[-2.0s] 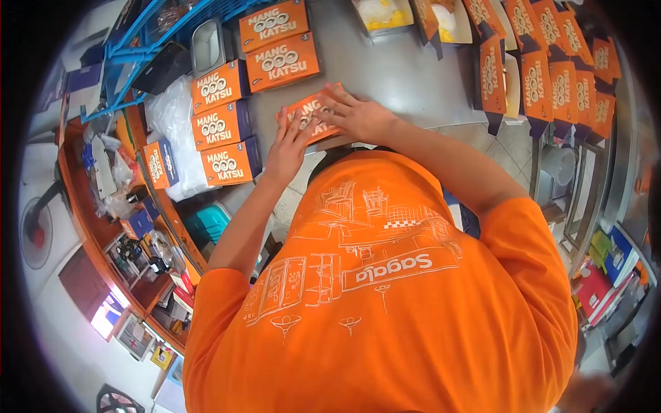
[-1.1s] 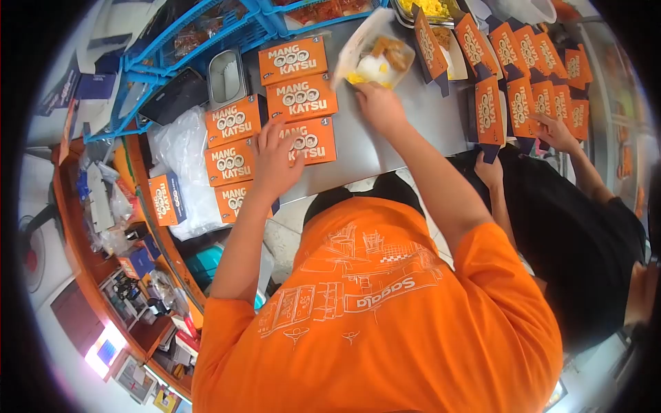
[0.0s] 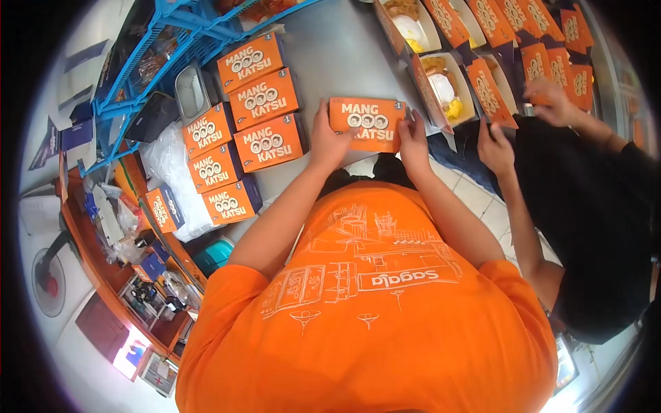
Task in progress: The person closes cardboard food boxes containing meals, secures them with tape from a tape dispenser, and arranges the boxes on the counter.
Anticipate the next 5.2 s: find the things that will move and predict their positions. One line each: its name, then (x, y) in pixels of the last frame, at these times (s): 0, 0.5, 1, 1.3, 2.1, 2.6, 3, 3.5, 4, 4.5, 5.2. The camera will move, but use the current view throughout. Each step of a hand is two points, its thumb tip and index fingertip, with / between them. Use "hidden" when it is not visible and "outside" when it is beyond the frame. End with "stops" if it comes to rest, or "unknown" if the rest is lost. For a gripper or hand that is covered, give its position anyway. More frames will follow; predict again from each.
orange Mang Katsu meal box: (367, 124) (366, 127) (361, 135) (371, 144) (366, 143) (361, 124) (241, 58) (232, 62) stops
orange Mang Katsu meal box: (439, 91) (439, 91) (439, 91) (439, 91) (439, 91) (439, 91) (437, 86) (369, 114) (374, 119) (364, 113) (368, 132)
left hand: (356, 128)/(322, 98) (347, 122)/(331, 102) (341, 138)/(326, 113) (351, 157)/(355, 130) (352, 163)/(369, 144) (362, 144)/(373, 114) (255, 76)/(242, 47) (297, 44)/(293, 34) (356, 122)/(347, 99) (348, 115)/(331, 99) (347, 130)/(323, 110)
right hand: (398, 124)/(405, 112) (398, 123)/(407, 123) (385, 142)/(404, 123) (375, 169)/(372, 136) (379, 161)/(373, 138) (411, 156)/(418, 131) (429, 117)/(436, 115) (391, 50)/(406, 47) (395, 145)/(398, 127) (392, 107)/(401, 99) (394, 129)/(406, 111)

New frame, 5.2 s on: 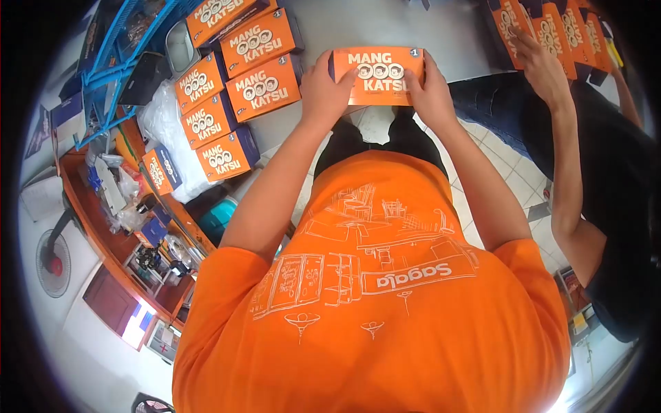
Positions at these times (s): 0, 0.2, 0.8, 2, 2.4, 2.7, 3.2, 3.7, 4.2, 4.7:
orange Mang Katsu meal box: (378, 76) (377, 76) (379, 76) outside outside stops
orange Mang Katsu meal box: outside outside outside outside (390, 3) (387, 63) (380, 60) (373, 68) (377, 73) (383, 73)
left hand: (352, 71)/(325, 50) (360, 70)/(335, 55) (367, 102)/(386, 81) outside (393, 28)/(393, 2) (374, 69)/(340, 32) (351, 59)/(329, 37) (356, 75)/(336, 51) (374, 100)/(390, 75) (374, 101)/(387, 73)
right hand: (407, 70)/(422, 52) (408, 71)/(423, 54) (399, 100)/(386, 72) (424, 8)/(426, 10) (419, 2)/outside (419, 58)/(431, 43) (415, 54)/(428, 54) (406, 71)/(423, 54) (401, 99)/(394, 70) (402, 98)/(389, 66)

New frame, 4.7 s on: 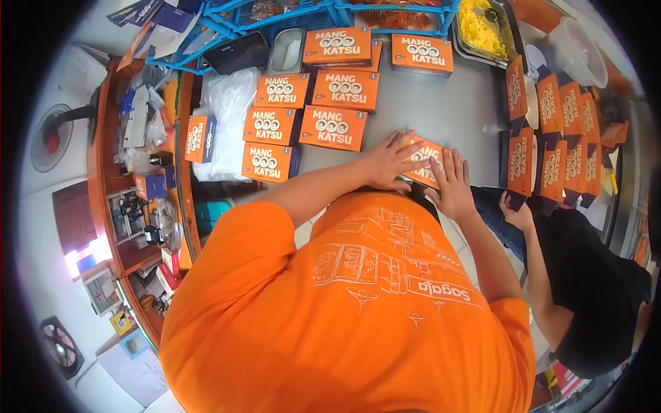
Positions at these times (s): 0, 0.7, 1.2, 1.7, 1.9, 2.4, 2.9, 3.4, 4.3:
orange Mang Katsu meal box: (423, 161) (417, 85) stops
orange Mang Katsu meal box: (521, 161) (501, 170) (451, 143) (419, 149) (419, 139) (418, 141) (419, 145) (415, 148) (429, 135)
orange Mang Katsu meal box: (548, 104) (548, 104) (548, 104) (548, 104) (548, 104) (548, 104) (548, 104) (548, 104) (563, 120)
left hand: (409, 179)/(428, 162) (445, 135)/(446, 118) (438, 135)/(435, 132) (406, 154)/(401, 128) (405, 140)/(404, 124) (403, 133)/(394, 123) (404, 146)/(406, 120) (394, 166)/(418, 155) (555, 97)/(561, 106)
right hand: (430, 185)/(432, 158) (515, 171)/(511, 181) (466, 153)/(469, 156) (447, 158)/(460, 148) (445, 146)/(452, 138) (445, 147)/(452, 146) (429, 162)/(453, 139) (433, 173)/(431, 150) (549, 194)/(553, 186)

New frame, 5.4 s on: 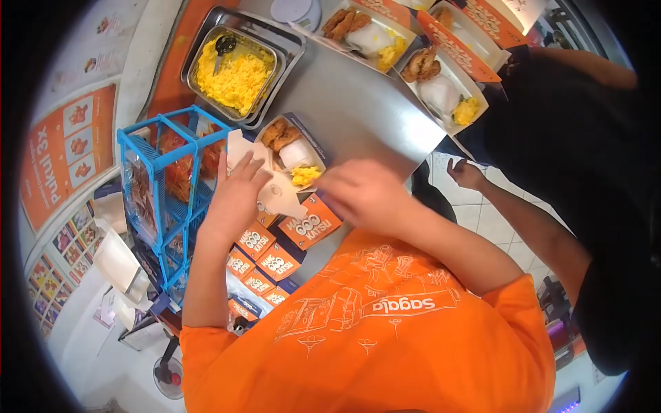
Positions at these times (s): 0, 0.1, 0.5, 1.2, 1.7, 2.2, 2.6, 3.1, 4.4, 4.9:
orange Mang Katsu meal box: (311, 222) (311, 222) (311, 222) (311, 222) (306, 215) (298, 230) (298, 230) (295, 232) (290, 244) (290, 244)
orange Mang Katsu meal box: (364, 36) (364, 36) (370, 32) (345, 22) stops
orange Mang Katsu meal box: (442, 92) (442, 92) (442, 78) (431, 81) stops
left hand: (250, 187)/(267, 173) (271, 151)/(284, 133) (353, 7)/(359, 21) (265, 258)/(266, 245) (293, 285)/(278, 277) (291, 275)/(282, 266) (295, 298)/(289, 292) (370, 324)/(361, 318) (343, 319)/(344, 315) (354, 314)/(353, 311)
right hand: (336, 201)/(322, 177) (390, 162)/(387, 131) (459, 101)/(453, 86) outside (333, 233)/(308, 231) (155, 354)/(114, 339) (267, 232)/(249, 226) (297, 253)/(278, 240) (257, 260)/(253, 253) (259, 302)/(258, 296)

